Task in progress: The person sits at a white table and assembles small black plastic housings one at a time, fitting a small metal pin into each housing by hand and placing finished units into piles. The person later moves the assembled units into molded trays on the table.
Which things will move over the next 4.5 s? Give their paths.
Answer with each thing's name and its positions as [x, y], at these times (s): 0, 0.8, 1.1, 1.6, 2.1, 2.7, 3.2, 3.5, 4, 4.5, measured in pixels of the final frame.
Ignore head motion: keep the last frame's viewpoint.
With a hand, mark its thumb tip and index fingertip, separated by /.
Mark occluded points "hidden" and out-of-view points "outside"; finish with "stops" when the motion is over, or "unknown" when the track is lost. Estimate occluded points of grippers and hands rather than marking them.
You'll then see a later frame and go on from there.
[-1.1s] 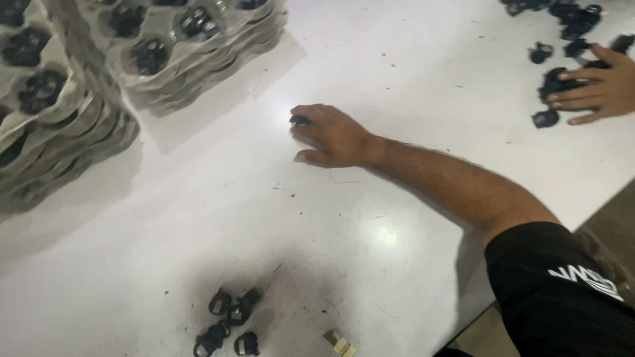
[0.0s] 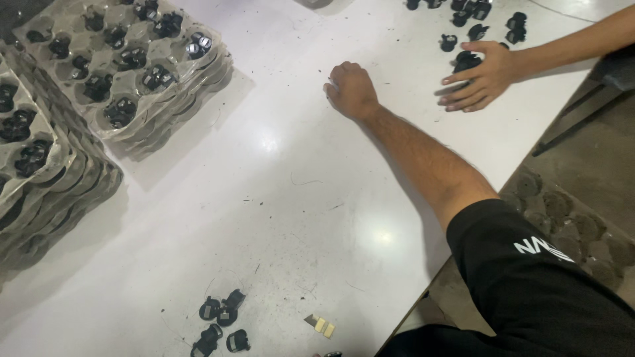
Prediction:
small black plastic housing: [333, 354] outside outside outside outside outside outside outside outside outside
left hand: [343, 347]/[315, 327] outside/[315, 343] outside/[313, 349] outside outside/[311, 347] outside outside outside outside outside
right hand: [319, 81]/[326, 73] [323, 182]/[323, 175] [348, 314]/[348, 305] [356, 309]/[350, 300] outside outside [335, 290]/[328, 280] [334, 293]/[329, 285] outside/[316, 346] [319, 355]/[316, 344]

